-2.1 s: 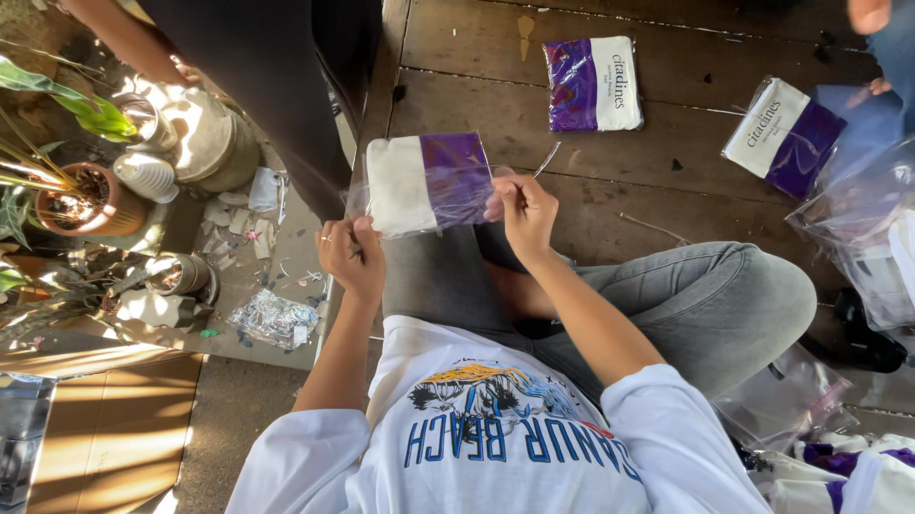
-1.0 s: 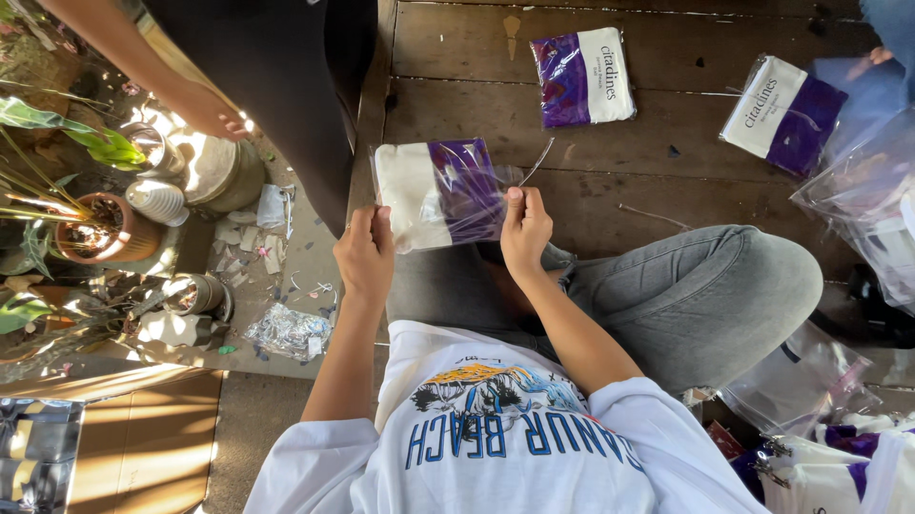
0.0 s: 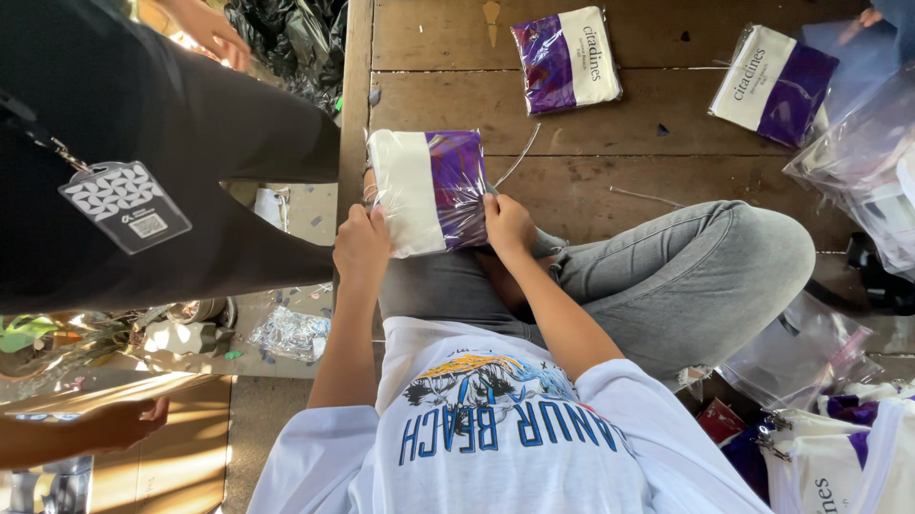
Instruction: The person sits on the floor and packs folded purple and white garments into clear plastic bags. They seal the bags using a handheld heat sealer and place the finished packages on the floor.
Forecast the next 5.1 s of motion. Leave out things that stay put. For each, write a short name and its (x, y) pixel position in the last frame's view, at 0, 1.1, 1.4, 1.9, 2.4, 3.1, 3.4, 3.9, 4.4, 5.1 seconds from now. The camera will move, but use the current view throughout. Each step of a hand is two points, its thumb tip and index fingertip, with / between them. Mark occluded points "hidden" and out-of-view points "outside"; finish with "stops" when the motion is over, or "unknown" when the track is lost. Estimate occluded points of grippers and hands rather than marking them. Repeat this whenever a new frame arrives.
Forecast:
purple and white pouch in clear wrap: (427, 191) (431, 205) (417, 209) (396, 227) (490, 195) (607, 53) (609, 63) stops
left hand: (377, 212)/(370, 226) (383, 225)/(385, 227) (373, 236)/(376, 238) (366, 251)/(373, 256) (464, 211)/(474, 211) (460, 262)/(462, 239) (457, 257)/(459, 234) (455, 253)/(457, 233) (455, 257)/(457, 236) (452, 257)/(457, 244)
right hand: (488, 194)/(494, 216) (403, 256)/(399, 230) (415, 251)/(413, 220) (455, 223)/(472, 189) (556, 241)/(562, 224) (644, 74)/(641, 88) (730, 125)/(761, 102) (756, 341)/(763, 346) (751, 340)/(747, 344) (819, 320)/(788, 335)

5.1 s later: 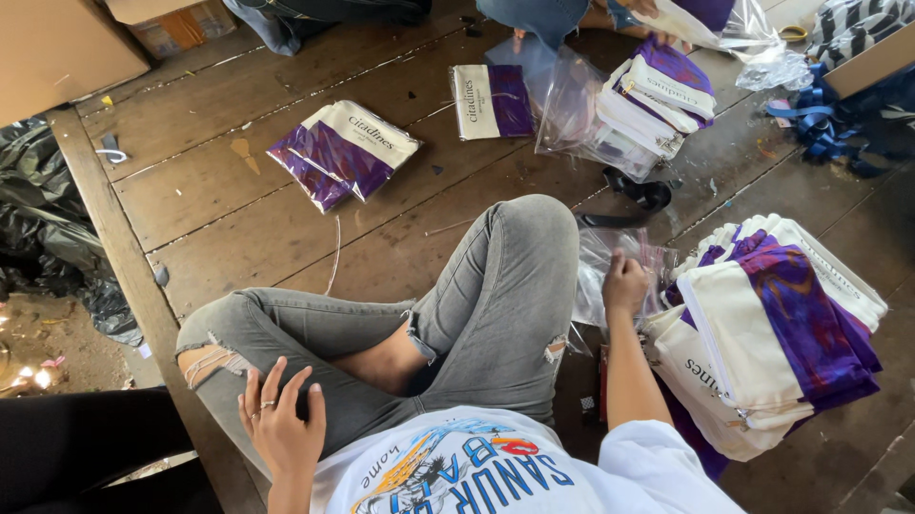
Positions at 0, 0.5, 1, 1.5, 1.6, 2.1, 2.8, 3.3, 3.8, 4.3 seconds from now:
clear plastic bag: (618, 276) (553, 239) (426, 314) (392, 292) (391, 287) (389, 305) (398, 288) (423, 268) (431, 319) (465, 302)
left hand: (310, 387)/(308, 372) (416, 327)/(440, 307) (379, 309)/(411, 293) (342, 299)/(361, 264) (309, 301)/(330, 262) (346, 308)/(319, 287) (356, 299)/(335, 282) (385, 307)/(386, 272) (375, 324)/(398, 330) (435, 323)/(429, 323)
right hand: (618, 249)/(610, 270) (547, 250)/(551, 247) (481, 317)/(500, 290) (489, 283)/(496, 299) (483, 279)/(480, 289) (476, 270)/(483, 253) (479, 264)/(463, 264) (430, 352)/(421, 352) (441, 383)/(446, 375) (519, 378)/(507, 371)

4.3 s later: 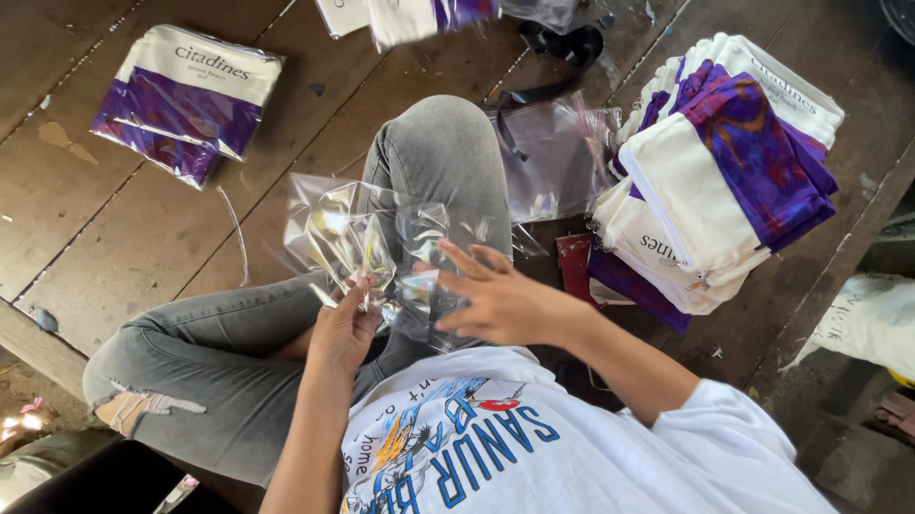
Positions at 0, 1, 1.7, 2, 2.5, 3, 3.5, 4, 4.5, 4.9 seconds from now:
clear plastic bag: (379, 257) (279, 288) (161, 325) (191, 319) (244, 259) (235, 247) (174, 208) (195, 249) (236, 232) (257, 231)
purple and white fabric pouch: (723, 174) (709, 176) (563, 147) (479, 156) (465, 204) (425, 214) (373, 243) (338, 241) (333, 263) (338, 248)
left hand: (362, 280)/(357, 281) (253, 316)/(260, 308) (176, 369)/(177, 366) (189, 350)/(195, 353) (219, 298)/(227, 302) (239, 278)/(245, 282) (201, 290)/(223, 231) (235, 310)/(232, 261) (159, 323)/(194, 228) (278, 293)/(249, 225)
right hand: (460, 321)/(445, 319) (728, 182)/(776, 157) (593, 165)/(582, 111) (530, 156)/(514, 111) (481, 273)/(467, 200) (433, 254)/(436, 218) (418, 325)/(373, 243) (376, 310)/(345, 232) (368, 361)/(336, 262) (364, 330)/(341, 240)

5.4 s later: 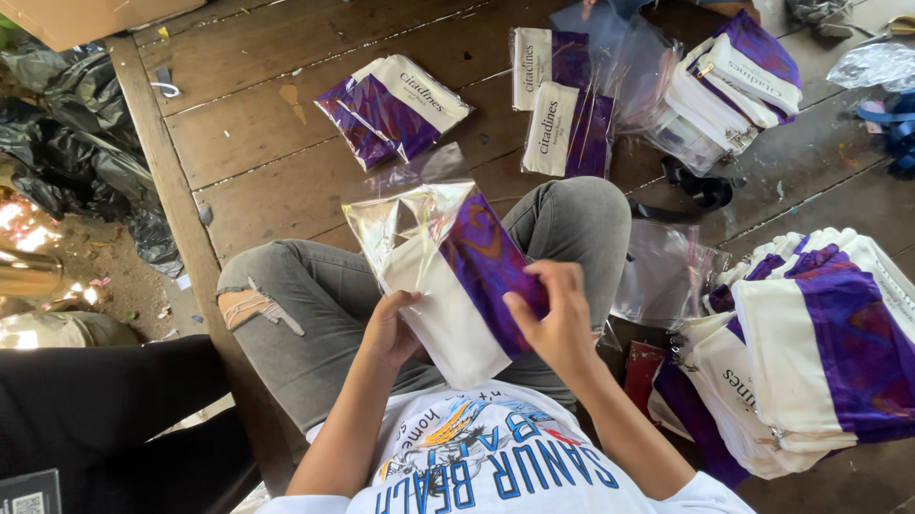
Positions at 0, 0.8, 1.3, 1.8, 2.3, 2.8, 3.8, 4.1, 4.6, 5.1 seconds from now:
clear plastic bag: (443, 264) (516, 291) (481, 245) (408, 216) (400, 200) (346, 197) (286, 314) (290, 313) (286, 308) (293, 307)
purple and white fabric pouch: (462, 286) (516, 314) (479, 263) (409, 223) (400, 203) (357, 207) (271, 300) (279, 296) (275, 296) (284, 296)
left hand: (422, 292)/(421, 273) (471, 334)/(458, 306) (422, 294)/(425, 274) (354, 238)/(342, 253) (321, 175)/(301, 188) (268, 170)/(254, 156) (328, 427)/(310, 377) (324, 420)/(319, 394) (342, 407)/(297, 372) (353, 412)/(317, 363)
right hand: (507, 296)/(523, 269) (579, 311)/(586, 301) (541, 259)/(532, 252) (464, 201)/(461, 182) (454, 137)/(457, 121) (409, 160)/(404, 148) (264, 325)/(247, 271) (289, 330)/(274, 307) (338, 396)/(334, 395) (361, 392)/(365, 387)

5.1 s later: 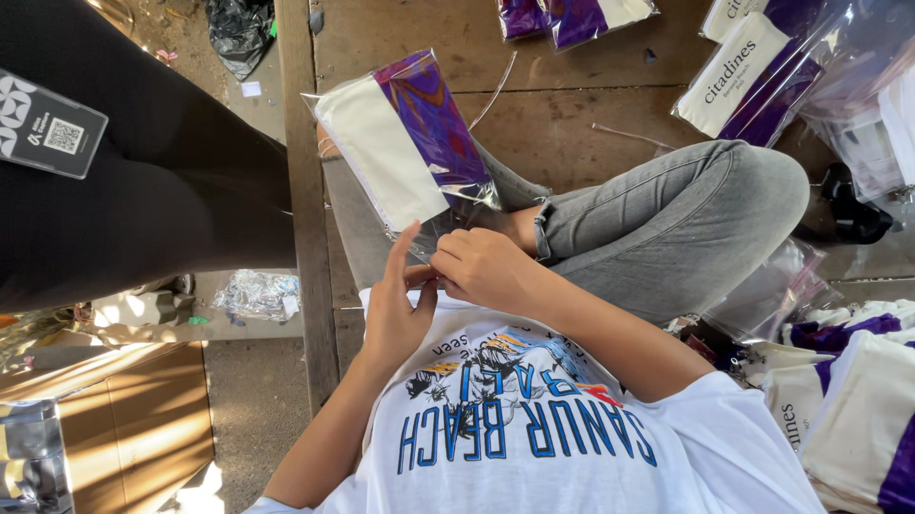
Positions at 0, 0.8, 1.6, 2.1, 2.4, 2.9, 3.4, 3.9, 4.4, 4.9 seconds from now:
clear plastic bag: (407, 157) (419, 166) (416, 174) (411, 172) (412, 175) (412, 175) (398, 151) (397, 157) (387, 168) (376, 177)
purple and white fabric pouch: (402, 141) (412, 144) (412, 153) (409, 153) (408, 156) (407, 159) (398, 148) (397, 157) (387, 168) (376, 177)
left hand: (430, 288)/(415, 227) (418, 275)/(416, 279) (386, 271)/(410, 257) (386, 244)/(398, 252) (388, 252)/(386, 256) (388, 253)/(384, 254) (345, 221)/(338, 222) (354, 220)/(353, 216) (347, 234)/(348, 235) (327, 235)/(328, 242)
right hand: (441, 272)/(447, 269) (548, 304)/(554, 306) (779, 279)/(785, 274) (819, 254)/outside (650, 224)/(640, 212) (497, 235)/(504, 230) (484, 179)/(482, 169) (505, 171)/(490, 181) (487, 163)/(475, 171) (457, 170)/(451, 186)

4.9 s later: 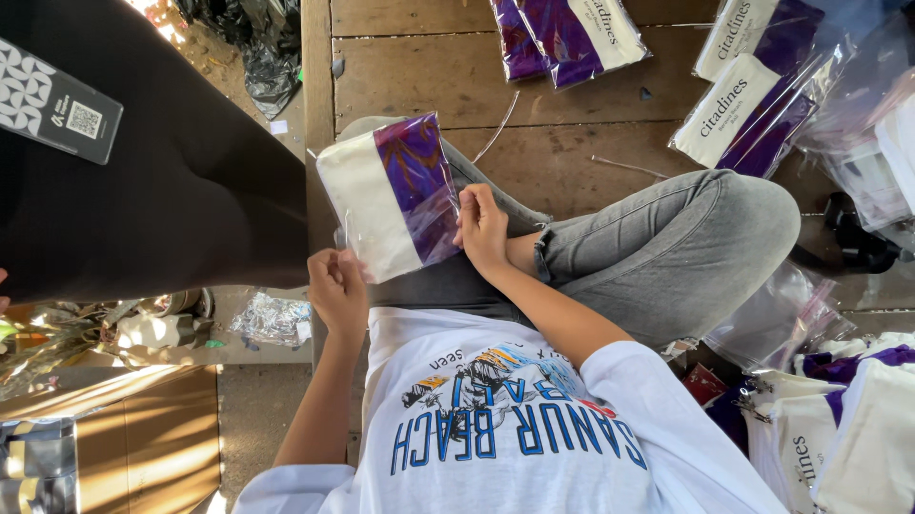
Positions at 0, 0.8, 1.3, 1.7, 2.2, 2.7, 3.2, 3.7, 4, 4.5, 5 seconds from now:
clear plastic bag: (390, 198) (391, 192) (389, 190) (387, 192) (390, 188) (379, 194) (390, 193) (395, 197) (401, 194) (401, 211) (466, 215)
purple and white fabric pouch: (390, 198) (391, 192) (389, 190) (387, 192) (390, 188) (379, 194) (390, 193) (395, 197) (401, 194) (401, 211) (466, 215)
left hand: (343, 252)/(344, 258) (341, 232)/(341, 239) (342, 235)/(343, 244) (349, 237)/(346, 242) (348, 223)/(350, 228) (341, 227)/(344, 232) (346, 225)/(348, 232) (346, 229)/(354, 228) (348, 232)/(354, 230) (349, 228)/(353, 228) (393, 219)/(400, 218)
right hand: (466, 193)/(460, 208) (465, 183)/(467, 198) (457, 183)/(462, 196) (448, 185)/(458, 198) (383, 247)/(363, 215) (424, 222)/(434, 182) (442, 212)/(454, 171) (454, 172)/(451, 193) (464, 157)/(437, 180) (441, 205)/(440, 213) (532, 224)/(521, 233)

